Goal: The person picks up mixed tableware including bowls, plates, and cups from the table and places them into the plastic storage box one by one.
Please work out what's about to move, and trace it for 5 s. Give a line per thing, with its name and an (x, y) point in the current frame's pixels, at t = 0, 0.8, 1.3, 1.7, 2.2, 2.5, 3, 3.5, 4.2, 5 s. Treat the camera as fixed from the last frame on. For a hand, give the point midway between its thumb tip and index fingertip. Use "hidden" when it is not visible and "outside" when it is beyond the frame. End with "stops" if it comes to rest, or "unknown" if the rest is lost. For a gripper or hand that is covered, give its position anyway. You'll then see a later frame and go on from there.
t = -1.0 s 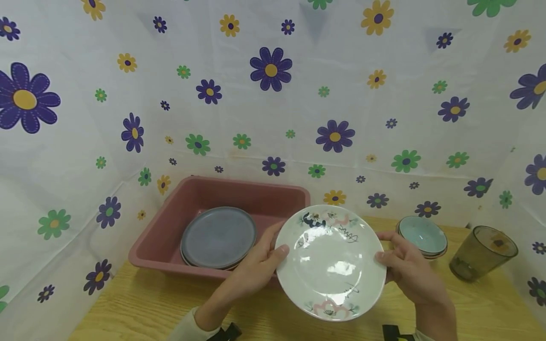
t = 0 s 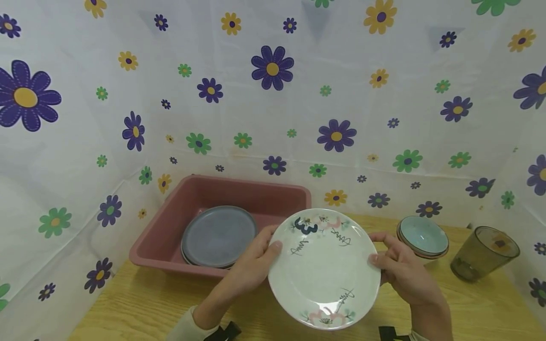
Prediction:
white floral plate: (324, 269) (317, 264) (303, 251) (289, 234) (256, 212) (244, 207) (231, 207) (224, 211) (220, 219) (219, 224)
left hand: (275, 229) (269, 228) (256, 219) (242, 211) (213, 200) (202, 197) (190, 196) (187, 199) (186, 205) (185, 211)
right hand: (352, 243) (344, 238) (340, 237) (341, 237) (336, 239) (331, 240) (323, 244) (319, 245) stops

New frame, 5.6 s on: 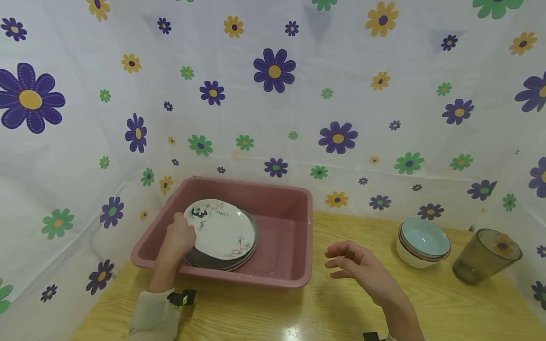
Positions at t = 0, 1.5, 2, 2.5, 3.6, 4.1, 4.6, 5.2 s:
left hand: (182, 218) (181, 232) unknown
right hand: (318, 250) (315, 252) (309, 256) (304, 259) (294, 261) (294, 261) (302, 255) (315, 248)

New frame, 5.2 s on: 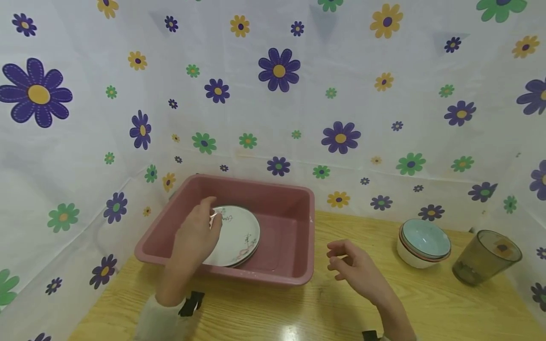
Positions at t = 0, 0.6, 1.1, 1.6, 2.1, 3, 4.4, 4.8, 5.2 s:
left hand: (213, 204) (230, 209) (237, 214) (238, 214) (244, 218) (267, 237) (269, 241) (273, 245) (274, 246)
right hand: (317, 247) (342, 238) (365, 234) (385, 236) (401, 238) (407, 242) (420, 246) (421, 249) (427, 247)

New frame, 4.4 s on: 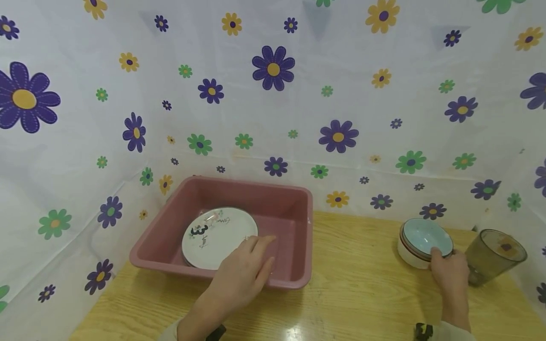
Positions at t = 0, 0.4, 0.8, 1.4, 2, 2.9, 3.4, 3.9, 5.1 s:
light blue bowl: (427, 237) (428, 238) (428, 238) (429, 237) (429, 234) (422, 225) (410, 226) (396, 229) (364, 249)
left hand: (266, 244) (270, 248) (271, 249) (270, 248) (272, 247) (281, 249) (289, 248) (295, 242) (303, 240)
right hand: (422, 246) (423, 248) (429, 246) (428, 247) (431, 244) (426, 234) (416, 230) (402, 230) (371, 239)

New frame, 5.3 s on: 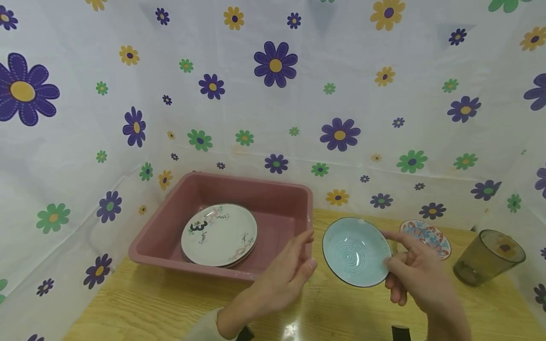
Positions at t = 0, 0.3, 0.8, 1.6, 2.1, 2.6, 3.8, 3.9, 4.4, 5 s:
light blue bowl: (357, 252) (350, 258) (344, 265) (340, 267) (333, 265) (327, 261) (284, 221) (276, 216) (253, 203) (244, 203)
left hand: (304, 239) (305, 240) (306, 244) (303, 243) (299, 243) (294, 239) (252, 210) (246, 207) (228, 200) (218, 199)
right hand: (365, 241) (358, 243) (354, 247) (349, 247) (343, 246) (336, 242) (323, 248) (320, 249) (310, 253) (303, 254)

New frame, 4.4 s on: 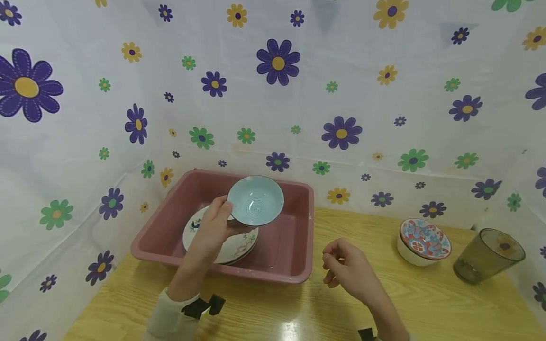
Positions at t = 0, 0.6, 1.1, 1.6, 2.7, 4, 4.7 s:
light blue bowl: (255, 201) (245, 201) (233, 202) (230, 207) (230, 222) (226, 225) (219, 223)
left hand: (230, 197) (220, 197) (208, 197) (207, 199) (210, 208) (203, 212) (194, 219)
right hand: (311, 251) (304, 252) (299, 254) stops

